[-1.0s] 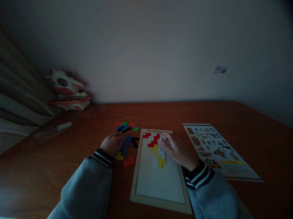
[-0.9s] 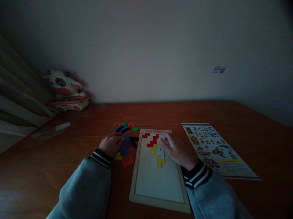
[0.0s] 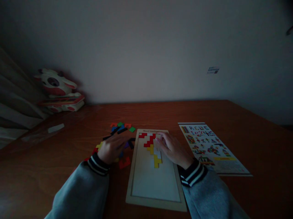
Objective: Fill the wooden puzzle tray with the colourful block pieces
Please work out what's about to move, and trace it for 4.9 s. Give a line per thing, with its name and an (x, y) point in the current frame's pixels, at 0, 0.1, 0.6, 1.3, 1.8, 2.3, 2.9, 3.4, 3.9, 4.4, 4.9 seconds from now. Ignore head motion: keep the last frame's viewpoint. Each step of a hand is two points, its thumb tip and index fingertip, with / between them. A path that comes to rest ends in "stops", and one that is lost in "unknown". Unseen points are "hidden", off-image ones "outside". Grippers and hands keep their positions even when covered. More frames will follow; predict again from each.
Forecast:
left hand: (126, 142)/(130, 138) (134, 150)/(140, 148) (144, 165)/(150, 167) (146, 168)/(149, 168) (147, 168)/(149, 167) (148, 168)/(150, 167) (148, 168)/(150, 167) (147, 163)/(148, 162) (124, 140)/(126, 139) (122, 140)/(126, 137) (125, 140)/(129, 135)

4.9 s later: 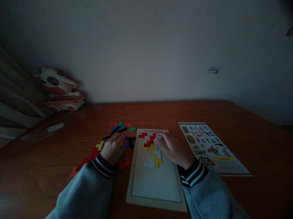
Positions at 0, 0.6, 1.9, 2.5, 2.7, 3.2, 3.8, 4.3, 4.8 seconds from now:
blue L-shaped block piece: hidden hidden (145, 152) (145, 153) (144, 153) (145, 159) (146, 160) (147, 160) (148, 161)
left hand: (125, 140)/(129, 135) (137, 146)/(141, 144) (142, 151)/(139, 153) (140, 155)/(142, 154) (142, 155)/(146, 151) (140, 160)/(147, 159) (138, 167)/(150, 164) (146, 170)/(150, 164) (146, 168)/(150, 165)
right hand: (158, 140)/(156, 137) (158, 140)/(157, 136) (158, 139)/(157, 136) (158, 140)/(156, 137) (158, 140)/(156, 137) (158, 140)/(156, 137) (158, 140)/(156, 137) (154, 158)/(155, 138) (154, 165)/(154, 138)

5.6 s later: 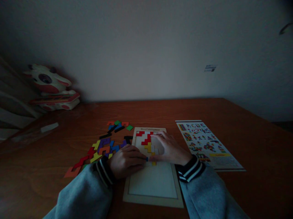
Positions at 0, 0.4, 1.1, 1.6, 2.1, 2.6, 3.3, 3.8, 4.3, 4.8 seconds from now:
left hand: (144, 166)/(148, 163) (141, 158)/(145, 154) (132, 146)/(137, 144) (141, 161)/(145, 158) (145, 172)/(150, 164) (151, 207)/(161, 164) (145, 168)/(147, 158) (134, 150)/(128, 156) (133, 149)/(128, 156) (134, 146)/(128, 156)
right hand: (151, 159)/(151, 136) (150, 154)/(151, 136) (151, 147)/(152, 137) (155, 141)/(151, 135) (153, 143)/(146, 135) (145, 152)/(138, 140) (151, 144)/(145, 133) (164, 138)/(162, 130) stops

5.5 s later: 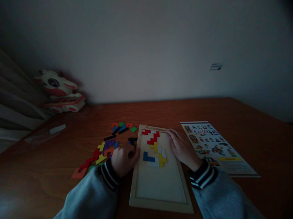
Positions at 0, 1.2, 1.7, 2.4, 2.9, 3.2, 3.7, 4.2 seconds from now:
left hand: (138, 148)/(132, 158) (146, 165)/(149, 164) (149, 183)/(158, 171) (151, 187)/(159, 171) (155, 191)/(162, 172) (157, 191)/(163, 172) (157, 191)/(162, 172) (152, 164)/(154, 151)
right hand: (171, 139)/(166, 131) (169, 137)/(167, 129) (162, 156)/(155, 154) (160, 162)/(151, 157) (164, 162)/(154, 157) (164, 163)/(155, 156) (164, 162)/(155, 156) (164, 147)/(156, 141)

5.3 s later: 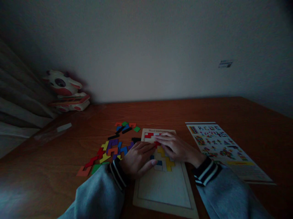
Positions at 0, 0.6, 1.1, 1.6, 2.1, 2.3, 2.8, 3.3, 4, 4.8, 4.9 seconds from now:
left hand: (156, 163)/(160, 150) (157, 164)/(160, 149) (157, 166)/(161, 149) (158, 168)/(163, 149) (159, 168)/(163, 149) (157, 165)/(162, 148) (153, 148)/(155, 140) (157, 150)/(159, 142) (156, 150)/(159, 142) (162, 187)/(166, 176) (163, 191)/(166, 180)
right hand: (163, 146)/(152, 139) (163, 146)/(153, 140) (164, 146)/(154, 140) (165, 146)/(156, 140) (166, 145)/(157, 140) (165, 145)/(158, 140) (166, 144)/(158, 140) (165, 144)/(159, 140) (168, 147)/(161, 143) (167, 148)/(163, 143) (167, 150)/(163, 141)

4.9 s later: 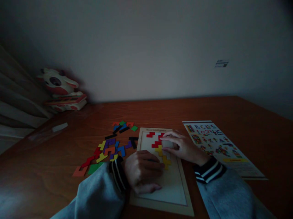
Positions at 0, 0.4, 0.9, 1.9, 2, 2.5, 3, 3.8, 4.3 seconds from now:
left hand: (160, 189)/(163, 178) (161, 190)/(165, 174) (159, 171)/(163, 158) (158, 172)/(164, 161) (159, 179)/(165, 168) (158, 186)/(163, 172) (158, 185)/(163, 170) (159, 185)/(163, 171) (158, 171)/(162, 158)
right hand: (164, 149)/(161, 140) (160, 151)/(158, 139) (161, 146)/(159, 138) (165, 146)/(162, 137) (165, 147)/(162, 138) (166, 154)/(163, 136) (168, 155)/(164, 136) (164, 160)/(160, 137) (164, 147)/(161, 136)

